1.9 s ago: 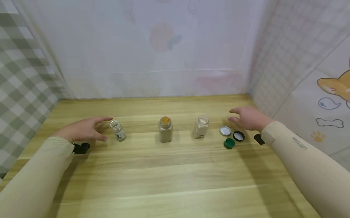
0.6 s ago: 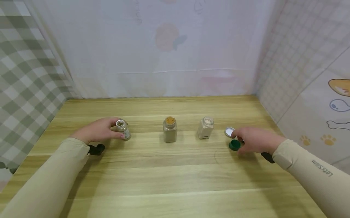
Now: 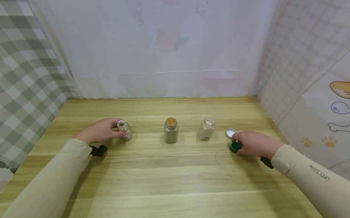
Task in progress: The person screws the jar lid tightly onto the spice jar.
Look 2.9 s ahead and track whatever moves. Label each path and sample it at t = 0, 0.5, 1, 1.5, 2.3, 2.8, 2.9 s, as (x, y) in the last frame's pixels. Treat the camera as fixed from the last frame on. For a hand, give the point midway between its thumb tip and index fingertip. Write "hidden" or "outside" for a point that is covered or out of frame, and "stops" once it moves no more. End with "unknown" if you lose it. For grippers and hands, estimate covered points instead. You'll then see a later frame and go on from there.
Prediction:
green jar lid: (235, 147) (235, 148) (229, 150) (208, 144) (174, 127) (157, 120) (154, 119)
right hand: (240, 150) (239, 151) (234, 154) (213, 148) (177, 132) (160, 124) (158, 124)

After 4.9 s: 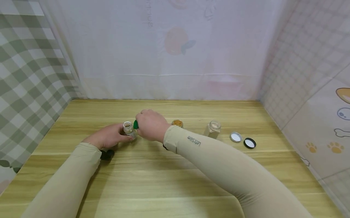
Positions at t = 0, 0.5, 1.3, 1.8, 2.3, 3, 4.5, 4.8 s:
green jar lid: (136, 125) (135, 125) (133, 124) (130, 124) (128, 125) stops
right hand: (142, 127) (140, 127) (137, 126) (134, 127) (133, 128) (131, 129) (131, 131) (130, 132)

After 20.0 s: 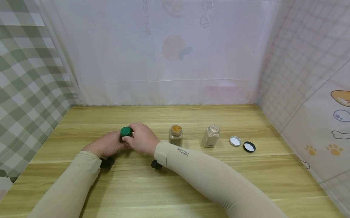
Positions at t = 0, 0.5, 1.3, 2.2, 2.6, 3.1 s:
right hand: (126, 137) (126, 137) (128, 133) (146, 115) (183, 97) (221, 100)

